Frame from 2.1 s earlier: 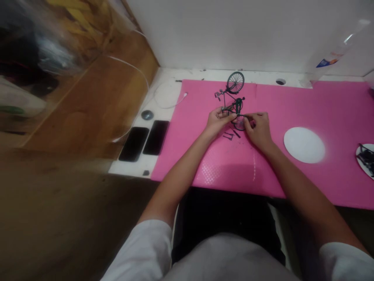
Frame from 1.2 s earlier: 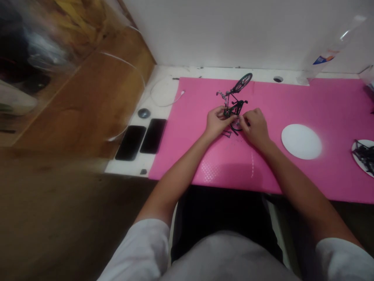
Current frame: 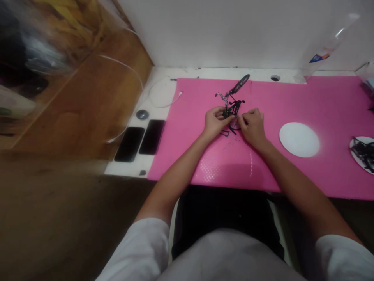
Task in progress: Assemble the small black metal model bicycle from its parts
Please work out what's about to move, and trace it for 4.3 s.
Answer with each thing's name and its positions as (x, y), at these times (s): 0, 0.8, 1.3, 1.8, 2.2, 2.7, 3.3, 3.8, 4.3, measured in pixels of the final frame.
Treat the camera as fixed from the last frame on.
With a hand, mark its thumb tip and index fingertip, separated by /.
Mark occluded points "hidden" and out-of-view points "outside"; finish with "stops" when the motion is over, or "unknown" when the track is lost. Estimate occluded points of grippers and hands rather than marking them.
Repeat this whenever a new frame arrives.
right hand: (237, 114)/(240, 124) (239, 112)/(241, 115) (240, 112)/(242, 115) (238, 114)/(239, 117) (237, 116)/(235, 115) (236, 117)/(235, 115) (236, 119)/(236, 118) (236, 118)/(236, 115) (235, 119)/(235, 119)

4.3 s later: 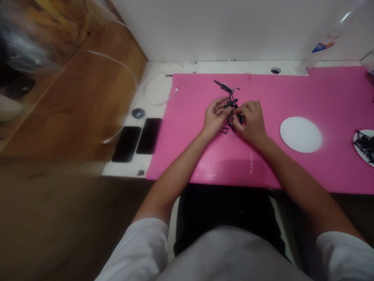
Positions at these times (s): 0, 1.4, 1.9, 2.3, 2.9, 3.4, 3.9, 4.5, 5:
left hand: (232, 108)/(228, 99) (232, 110)/(228, 104) (231, 108)/(226, 104) (231, 106)/(226, 101) (232, 104)/(225, 100) (232, 103)/(225, 99) (231, 103)/(225, 99) (229, 100)/(224, 97) (232, 103)/(225, 97)

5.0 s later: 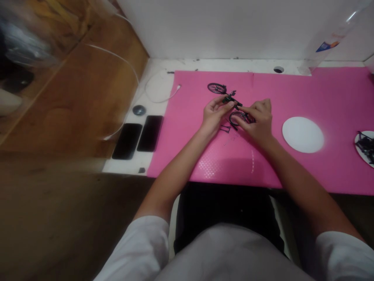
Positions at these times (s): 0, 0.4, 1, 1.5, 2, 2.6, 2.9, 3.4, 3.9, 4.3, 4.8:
black model bicycle frame with front wheel: (229, 98) (229, 99) (229, 99) (227, 99) (231, 101) (224, 96) (220, 94) (216, 91) (218, 96) (219, 96) (222, 99)
small black spoked rear wheel: (236, 119) (236, 119) (236, 119) (236, 119) (236, 119) (236, 119) (236, 119) (236, 112) (246, 100) (242, 103) (238, 105)
left hand: (234, 102)/(228, 96) (236, 102)/(228, 97) (235, 102)/(227, 96) (234, 101)/(225, 97) (236, 103)/(228, 100) (229, 98)/(222, 95) (226, 97)/(218, 92) (228, 95)/(218, 89) (231, 98)/(221, 94) (230, 99)/(220, 95) (230, 102)/(221, 97)
right hand: (233, 115)/(236, 109) (234, 115)/(237, 108) (234, 113)/(238, 108) (236, 110)/(241, 116) (236, 112)/(236, 118) (241, 115)/(241, 117) (234, 123)/(232, 117) (238, 117)/(235, 113) (249, 105)/(245, 103) (245, 110)/(239, 105) (243, 111)/(242, 108)

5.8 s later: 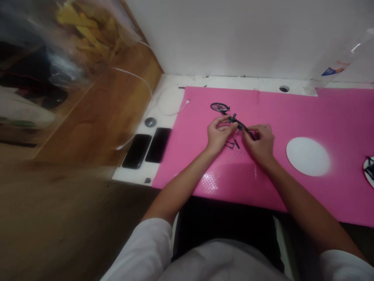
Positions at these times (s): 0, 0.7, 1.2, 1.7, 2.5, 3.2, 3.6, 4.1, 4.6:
black model bicycle frame with front wheel: (231, 119) (231, 118) (231, 119) (235, 120) (244, 117) (232, 111) (233, 108) (228, 104) (227, 105)
small black spoked rear wheel: (244, 128) (243, 127) (243, 128) (246, 129) (244, 130) (237, 126) (238, 123) (231, 120) (231, 119)
left hand: (238, 123)/(230, 116) (238, 123)/(230, 116) (238, 123)/(230, 116) (239, 125)/(232, 119) (240, 123)/(240, 127) (238, 120)/(235, 121) (238, 121)/(235, 121) (233, 118)/(230, 117) (232, 117)/(229, 115)
right hand: (244, 130)/(245, 131) (243, 131)/(244, 131) (238, 136)/(243, 122) (238, 134)/(243, 126) (246, 133)/(244, 126) (243, 134)/(237, 127) (240, 135)/(234, 131) (238, 142)/(239, 143) (236, 144)/(237, 145)

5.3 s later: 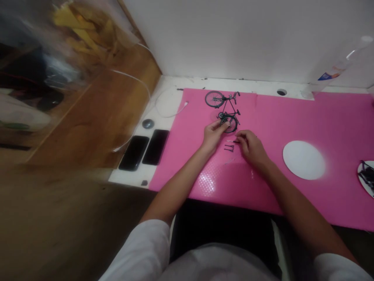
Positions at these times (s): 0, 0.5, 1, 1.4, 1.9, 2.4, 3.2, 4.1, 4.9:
black model bicycle frame with front wheel: (227, 108) (230, 110) (236, 115) (238, 115) (239, 116) (237, 116) stops
small black spoked rear wheel: (231, 124) (234, 125) (237, 128) (239, 129) stops
left hand: (230, 122)/(229, 120) (236, 124)/(233, 123) (239, 129)/(237, 126) (241, 131)/(238, 128) (241, 132)/(238, 127) (242, 133)/(238, 127) (240, 131)/(236, 126) stops
right hand: (239, 138)/(235, 136) (241, 136)/(241, 129) (243, 131)/(251, 127) (243, 131)/(253, 126) (244, 130)/(253, 127) (245, 130)/(256, 130) (243, 130)/(253, 129) (242, 130)/(247, 130) (242, 131)/(244, 129)

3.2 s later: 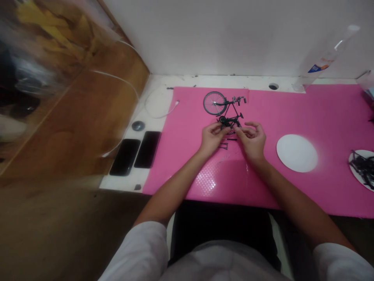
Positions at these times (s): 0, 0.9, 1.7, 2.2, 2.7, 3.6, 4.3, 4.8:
right hand: (235, 127)/(246, 125) (235, 127)/(240, 126) (234, 128)/(237, 126) (233, 129)/(239, 129) (233, 127)/(237, 127) (230, 152)/(228, 155) (229, 137)/(227, 140) (234, 128)/(235, 131)

